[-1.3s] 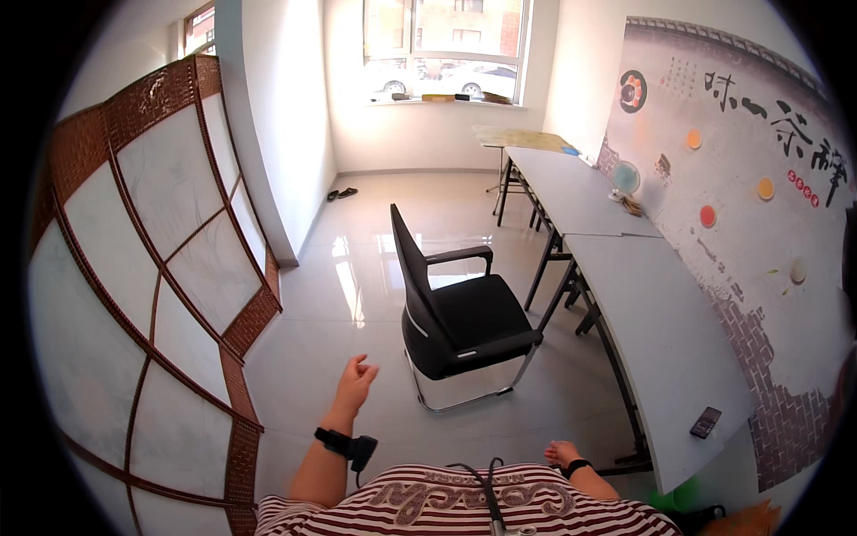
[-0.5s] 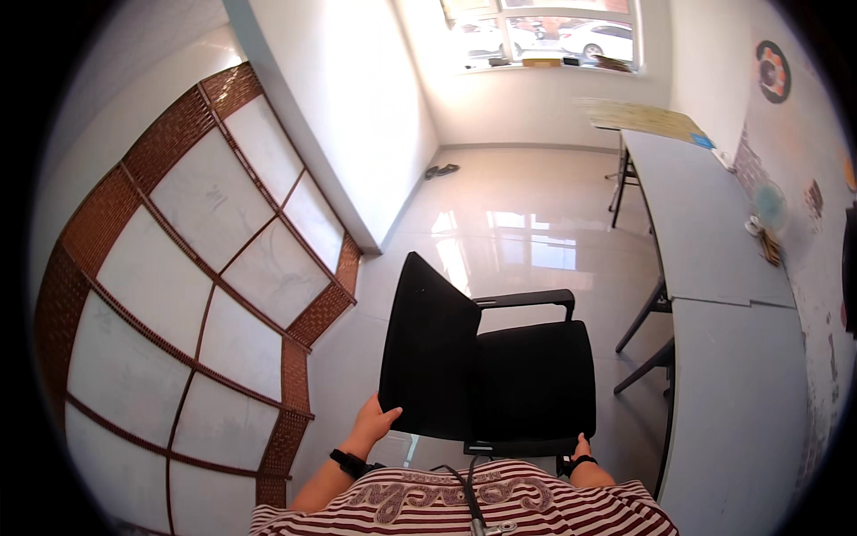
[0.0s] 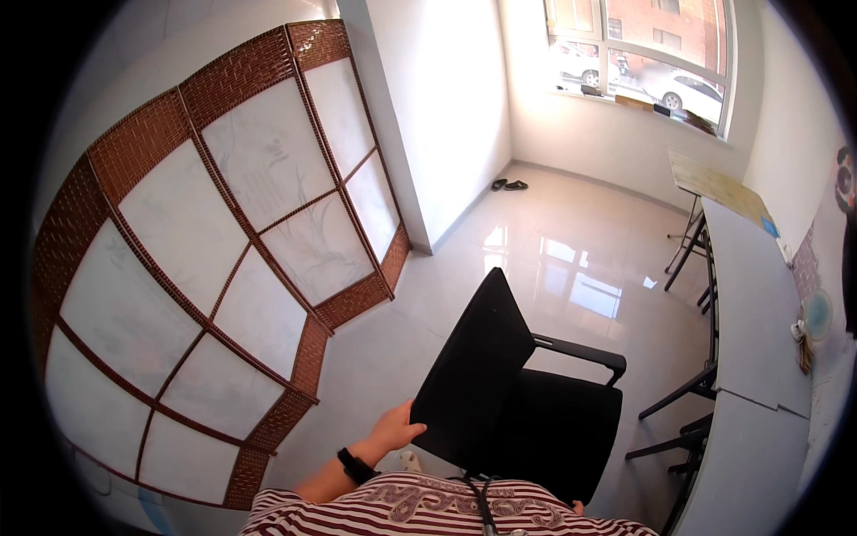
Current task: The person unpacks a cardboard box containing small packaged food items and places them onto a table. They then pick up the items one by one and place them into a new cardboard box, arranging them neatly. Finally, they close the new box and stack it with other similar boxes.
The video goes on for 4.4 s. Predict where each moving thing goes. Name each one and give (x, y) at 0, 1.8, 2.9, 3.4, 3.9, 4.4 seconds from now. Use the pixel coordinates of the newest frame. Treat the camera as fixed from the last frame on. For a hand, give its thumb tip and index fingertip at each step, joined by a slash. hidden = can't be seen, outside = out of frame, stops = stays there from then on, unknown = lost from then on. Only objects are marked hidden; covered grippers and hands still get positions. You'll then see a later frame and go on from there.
black office chair: (516, 402) (349, 302) stops
left hand: (423, 428)/(420, 407) (299, 381)/(299, 385) (487, 525)/(486, 522) (570, 504)/(561, 503) (640, 451)/(628, 455) (644, 462)/(639, 463)
right hand: (574, 496)/(565, 501) (468, 427)/(468, 437) outside/(492, 535) (573, 504)/(564, 502) (654, 459)/(645, 467) (692, 435)/(688, 440)

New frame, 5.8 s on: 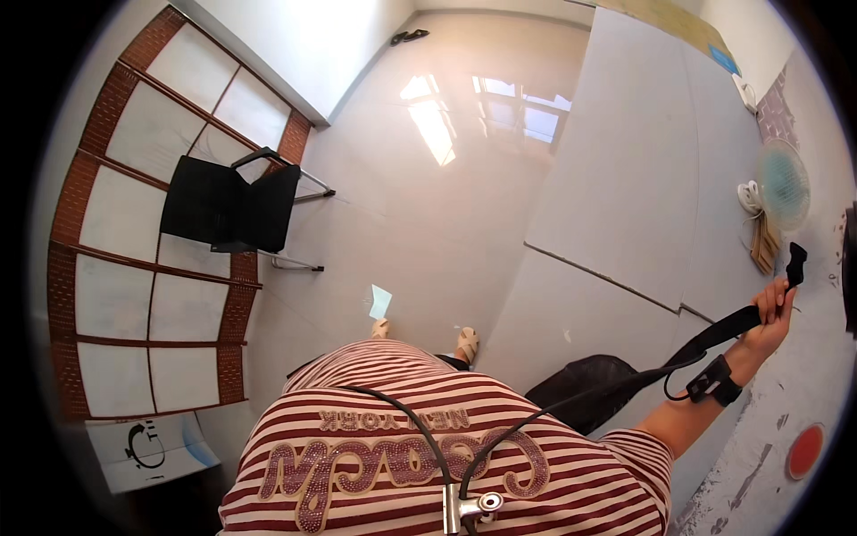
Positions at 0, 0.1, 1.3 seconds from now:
black waist bag: (589, 391) (600, 386) (680, 421)
left hand: (347, 414)/(353, 417) (314, 428)/(319, 432) (653, 20)/outside
right hand: (793, 292)/(786, 292) (791, 283)/(784, 283) (510, 203)/(524, 148)

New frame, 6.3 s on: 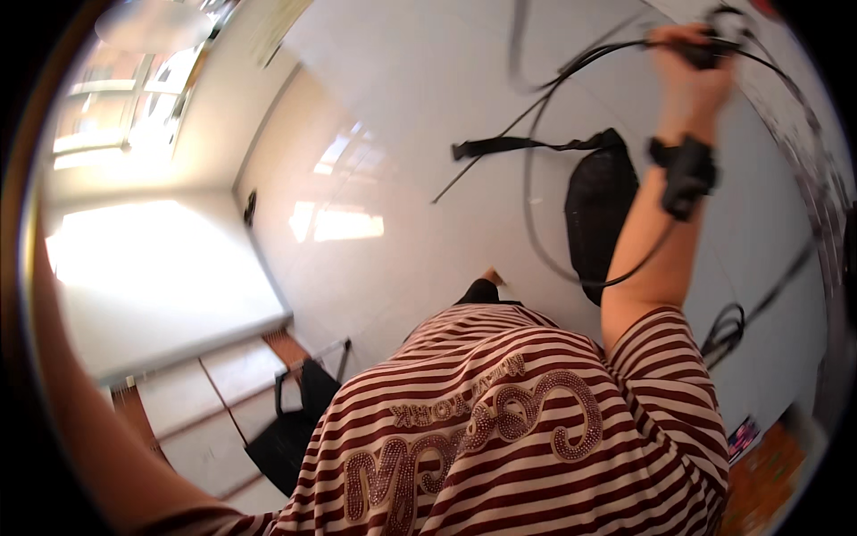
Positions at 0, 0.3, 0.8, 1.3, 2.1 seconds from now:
black wrist camera with strap and cable: (699, 51) (608, 93) (580, 97) (588, 102) (581, 97)
left hand: outside outside (519, 46)/(527, 36) (553, 82)/(561, 68) (579, 212)/(582, 205)
right hand: (726, 44)/(706, 28) (622, 95)/(609, 92) (587, 95)/(582, 102) (588, 102)/(584, 111) (648, 138)/(659, 129)

